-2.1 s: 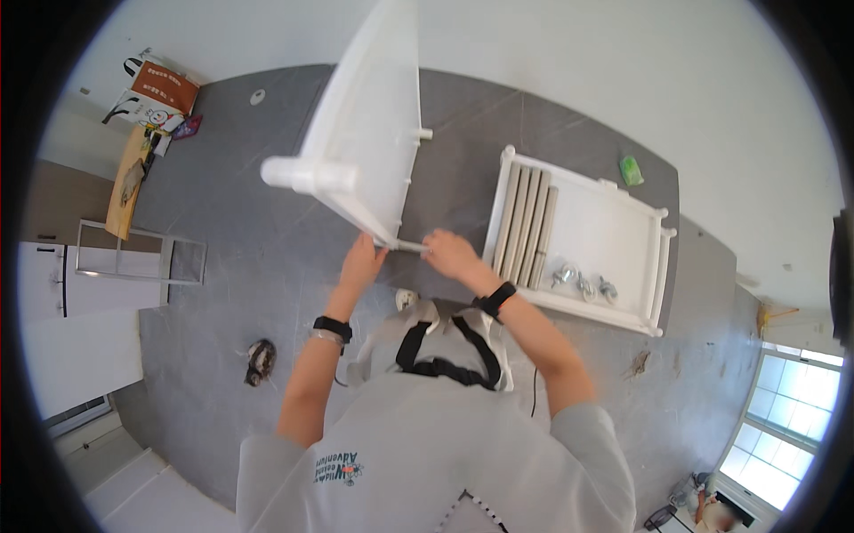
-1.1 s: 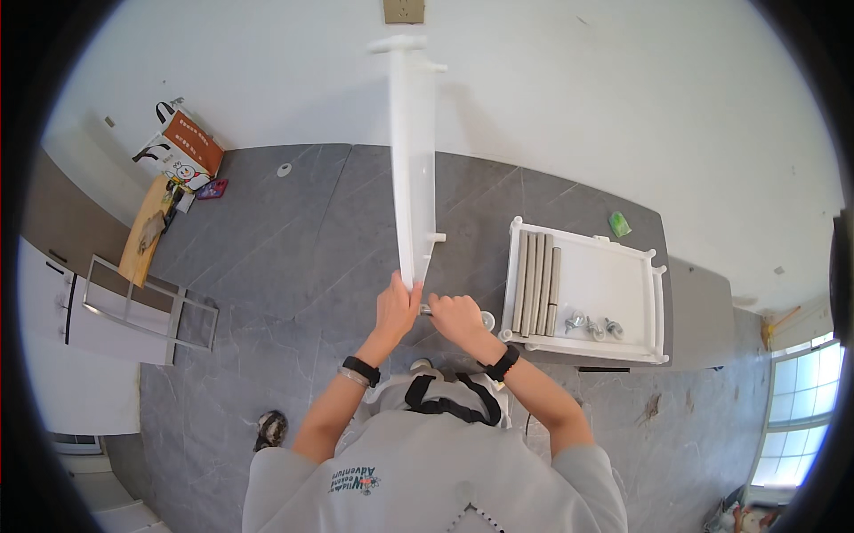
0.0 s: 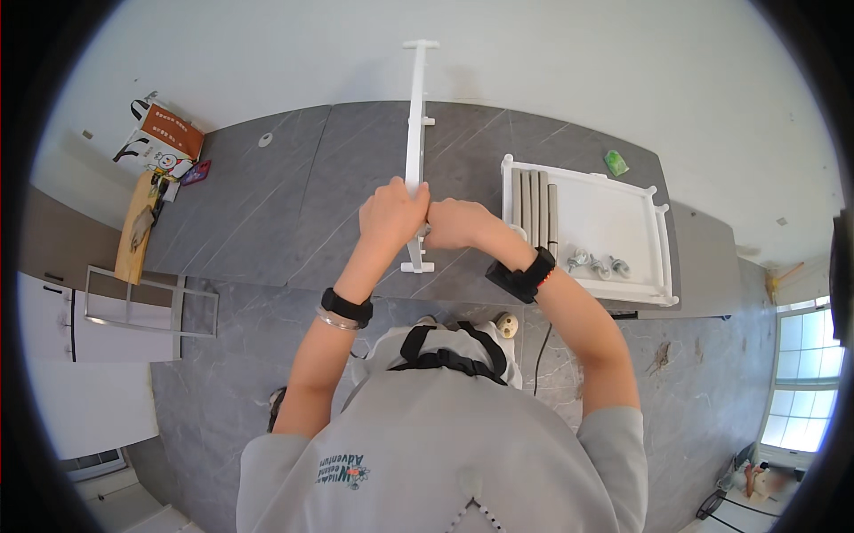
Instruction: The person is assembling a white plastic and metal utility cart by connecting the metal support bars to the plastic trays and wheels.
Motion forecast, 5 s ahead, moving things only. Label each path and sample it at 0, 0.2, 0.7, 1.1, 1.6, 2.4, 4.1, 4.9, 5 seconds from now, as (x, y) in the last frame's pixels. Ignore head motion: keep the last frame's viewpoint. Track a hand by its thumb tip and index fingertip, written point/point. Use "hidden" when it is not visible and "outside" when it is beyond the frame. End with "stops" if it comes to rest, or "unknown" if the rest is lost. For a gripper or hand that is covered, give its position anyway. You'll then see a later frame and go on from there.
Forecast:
short metal tube with caster wheel: (454, 229) (467, 235) (465, 232) (473, 235) (465, 230) (472, 230) (471, 235) (478, 232) (478, 233)
left hand: (423, 186)/(399, 199) (420, 186)/(405, 201) (426, 187)/(406, 199) (426, 187)/(406, 202) (429, 187)/(409, 199) (432, 189)/(413, 201) stops
right hand: (428, 248)/(435, 236) (428, 241)/(435, 232) (450, 248)/(457, 243) (448, 233)/(456, 232) (436, 237)/(453, 229) (454, 225)/(464, 220) (464, 243)/(477, 235) (450, 241)/(460, 238) (451, 240)/(461, 236)

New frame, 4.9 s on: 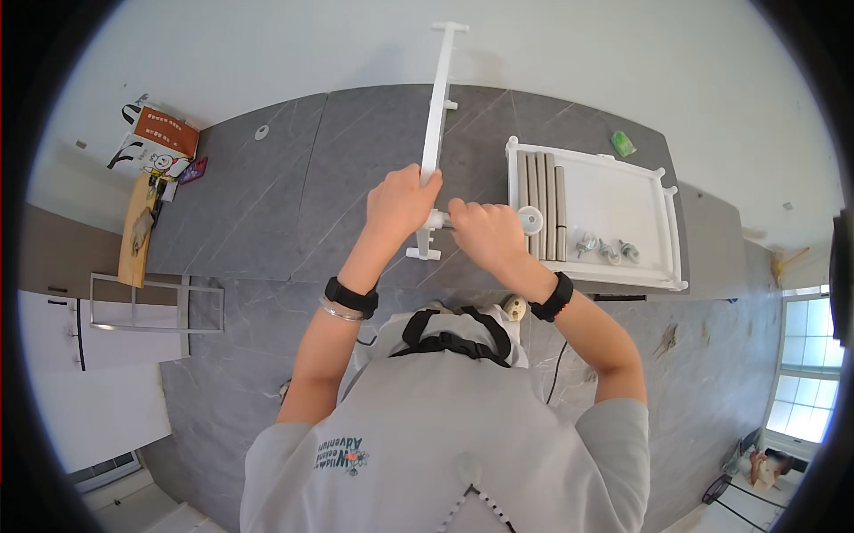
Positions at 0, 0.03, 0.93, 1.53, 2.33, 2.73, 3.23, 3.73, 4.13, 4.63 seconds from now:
white plastic cart tray: (434, 136) (434, 136) (427, 137) (432, 142) (420, 143) (431, 142) (423, 144) (409, 143) (414, 142) (399, 146)
short metal tube with caster wheel: (484, 220) (484, 220) (485, 218) (489, 221) (482, 216) (485, 221) (490, 221) (479, 213) (488, 213) (525, 197)
left hand: (437, 175)/(419, 189) (439, 176)/(420, 190) (430, 174)/(412, 192) (435, 177)/(416, 190) (424, 173)/(407, 191) (432, 174)/(412, 189) (432, 177)/(411, 193) (421, 185)/(402, 186) (435, 231)/(442, 209) (405, 222)/(410, 208)
right hand: (456, 230)/(466, 226) (457, 228)/(467, 224) (447, 236)/(461, 233) (458, 226)/(466, 222) (443, 235)/(457, 231) (451, 233)/(462, 226) (460, 225)/(465, 220) (449, 235)/(461, 228) (460, 238)/(468, 234) (494, 184)/(500, 187)

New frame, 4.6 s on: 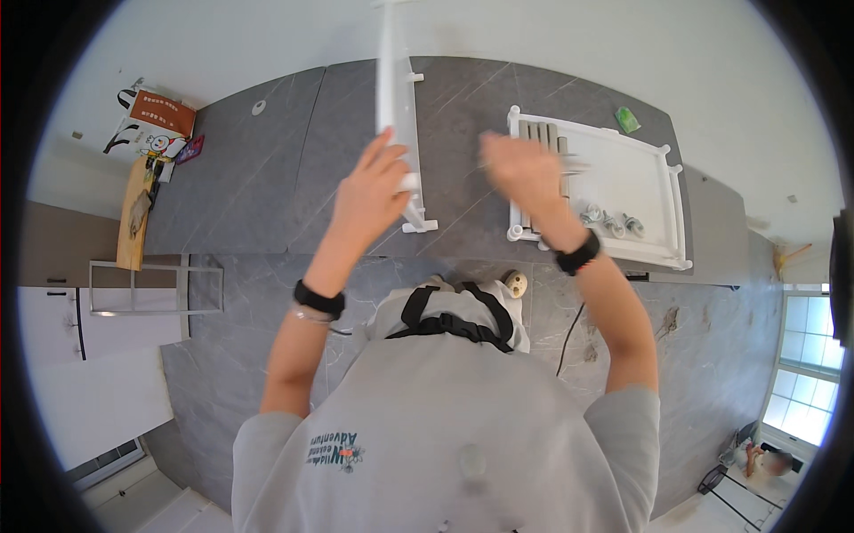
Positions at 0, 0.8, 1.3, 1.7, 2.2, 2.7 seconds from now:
short metal tube with caster wheel: (527, 163) (485, 213) (536, 224) (582, 209) (607, 216) (629, 221)
left hand: (402, 187)/(408, 172) (473, 220)/(475, 188) (530, 222)/(535, 207) (568, 207)/(570, 195) (603, 226)/(605, 213) (629, 228)/(636, 208)
right hand: (495, 149)/(501, 152) (490, 222)/(488, 199) (520, 238)/(527, 213) (584, 221)/(583, 213) (617, 203)/(621, 212) (631, 211)/(635, 217)

